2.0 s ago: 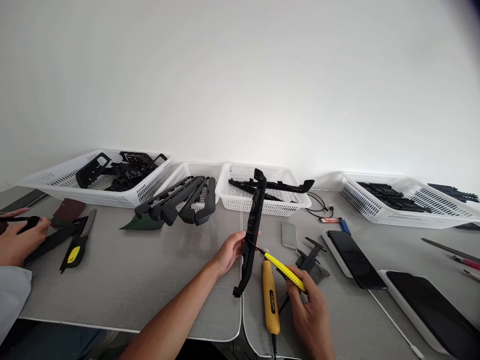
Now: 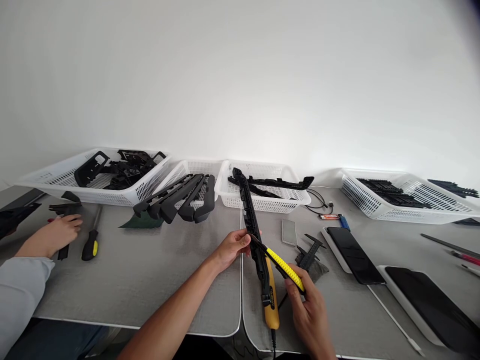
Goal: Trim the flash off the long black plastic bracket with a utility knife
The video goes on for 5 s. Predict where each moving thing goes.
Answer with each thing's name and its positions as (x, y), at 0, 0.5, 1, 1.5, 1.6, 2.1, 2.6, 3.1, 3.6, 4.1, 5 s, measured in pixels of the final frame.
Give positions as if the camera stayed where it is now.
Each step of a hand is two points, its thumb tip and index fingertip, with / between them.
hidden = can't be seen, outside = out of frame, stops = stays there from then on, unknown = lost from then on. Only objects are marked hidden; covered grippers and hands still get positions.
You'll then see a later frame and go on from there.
long black plastic bracket: (254, 233) (255, 233) (253, 233) (247, 233) (246, 235) (243, 239) (241, 241) (241, 241) (246, 258) (249, 263) (253, 265)
left hand: (251, 236)/(262, 235) (255, 237)/(263, 236) (251, 231)/(261, 234) (244, 225)/(257, 230) (244, 225)/(257, 230) (246, 227)/(257, 231) (243, 224)/(257, 231) (242, 224)/(255, 227) (246, 225)/(256, 240) (247, 225)/(258, 237) (249, 229)/(258, 238)

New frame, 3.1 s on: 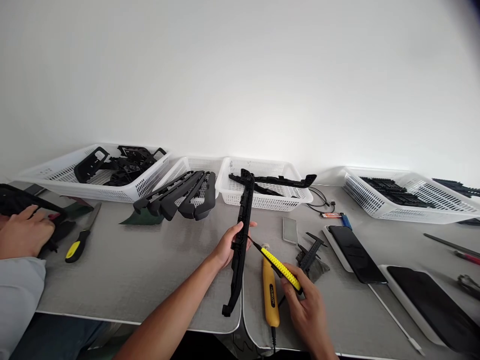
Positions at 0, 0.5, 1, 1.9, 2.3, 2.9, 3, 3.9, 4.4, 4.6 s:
long black plastic bracket: (241, 239) (247, 256) (250, 261) (254, 263) (252, 265) (247, 267) (247, 268) (247, 276) (248, 284) (249, 285)
left hand: (243, 222)/(256, 225) (247, 223)/(257, 238) (248, 223)/(259, 235) (250, 227)/(259, 236) (251, 232)/(258, 232) (250, 232)/(253, 234) (251, 232)/(254, 234) (243, 220)/(258, 231) (248, 223)/(262, 237) (249, 225)/(263, 238)

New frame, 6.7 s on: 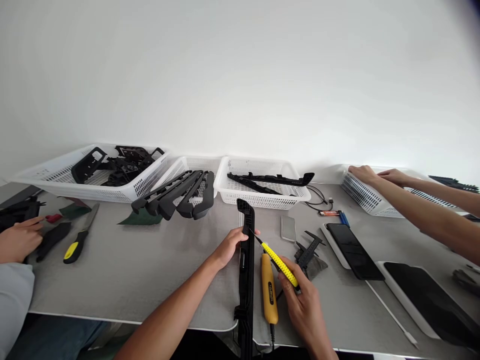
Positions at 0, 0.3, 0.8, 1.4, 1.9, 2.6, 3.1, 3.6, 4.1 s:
long black plastic bracket: (246, 300) (246, 303) (246, 303) (246, 306) (246, 306) (246, 307) (246, 308) (245, 314) (245, 315)
left hand: (249, 237)/(260, 236) (248, 241)/(261, 236) (252, 232)/(260, 238) (253, 234)/(261, 240) (255, 235)/(262, 241) (255, 234)/(262, 241) (253, 228)/(262, 242) stops

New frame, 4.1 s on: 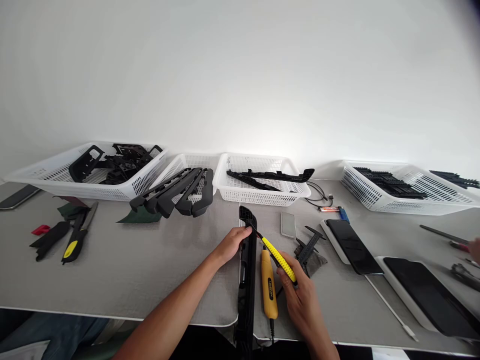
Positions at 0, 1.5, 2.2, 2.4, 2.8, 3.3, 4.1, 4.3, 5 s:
left hand: (254, 225)/(261, 239) (255, 226)/(264, 246) (257, 229)/(267, 246) (257, 229)/(267, 245) (259, 230)/(267, 246) (259, 230)/(267, 247) (260, 232)/(260, 250) (260, 232)/(260, 250) (259, 232)/(266, 246)

